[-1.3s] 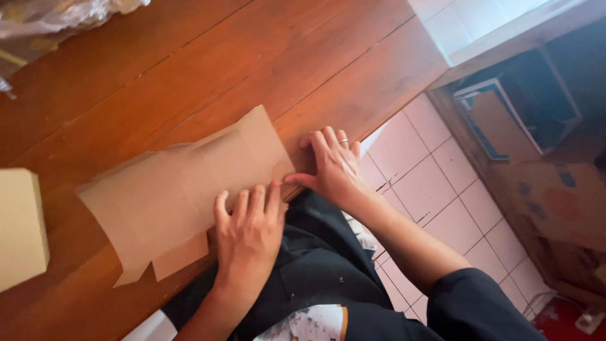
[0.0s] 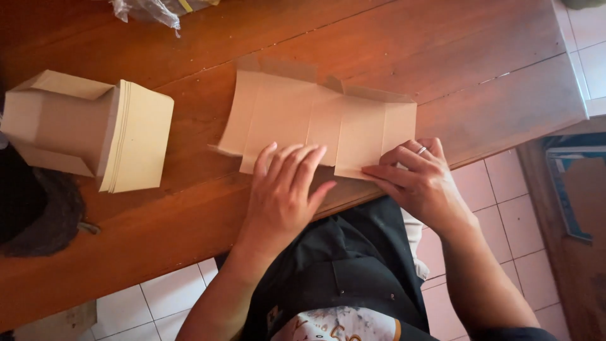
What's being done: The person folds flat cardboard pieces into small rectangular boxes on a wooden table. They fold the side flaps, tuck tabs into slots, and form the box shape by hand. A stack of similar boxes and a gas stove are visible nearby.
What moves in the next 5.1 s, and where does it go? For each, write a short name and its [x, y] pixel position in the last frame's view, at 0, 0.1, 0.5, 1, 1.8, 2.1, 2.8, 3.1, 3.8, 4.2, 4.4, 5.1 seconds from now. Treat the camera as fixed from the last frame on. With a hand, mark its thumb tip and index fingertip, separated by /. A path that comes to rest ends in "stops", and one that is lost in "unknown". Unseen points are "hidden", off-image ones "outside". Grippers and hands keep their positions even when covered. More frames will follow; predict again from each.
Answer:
brown cardboard box blank: [320, 121] [316, 129] [306, 134] [324, 140] [300, 112] [330, 100] [319, 111] [322, 110] [324, 111] [318, 123] [322, 131] [320, 131]
left hand: [338, 183]/[325, 146] [351, 185]/[346, 152] [336, 161]/[332, 157] [357, 173]/[352, 164] [278, 172]/[287, 169] [295, 189]/[307, 175] [294, 185]/[301, 175] [327, 169]/[309, 156] [290, 157]/[262, 145] [250, 194]/[279, 175] [238, 173]/[278, 153] [290, 187]/[290, 169]
right hand: [366, 178]/[370, 174] [363, 179]/[369, 176] [382, 158]/[385, 148] [390, 162]/[399, 156] [376, 129]/[385, 123] [393, 129]/[398, 116] [361, 178]/[358, 167] [350, 164]/[368, 157] [361, 165]/[380, 133] [379, 181]/[385, 189] [382, 195]/[387, 198] [371, 203]/[358, 165]

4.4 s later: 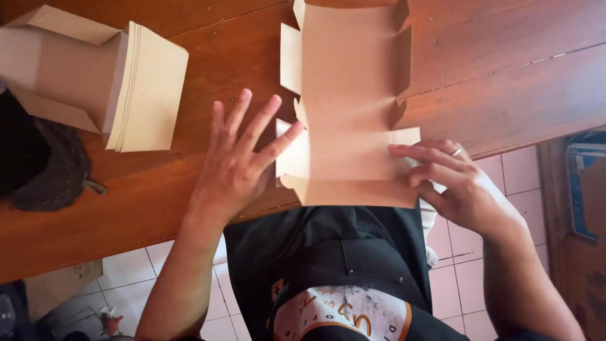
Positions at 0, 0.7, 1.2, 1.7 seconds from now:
brown cardboard box blank: [350, 104] [348, 104] [350, 86] [347, 85]
left hand: [254, 143]/[301, 125] [310, 163]/[312, 143] [316, 133]/[275, 115] [315, 126]/[256, 84]
right hand: [409, 180]/[415, 184] [394, 188]/[386, 145] [371, 130]/[420, 105] [388, 132]/[428, 119]

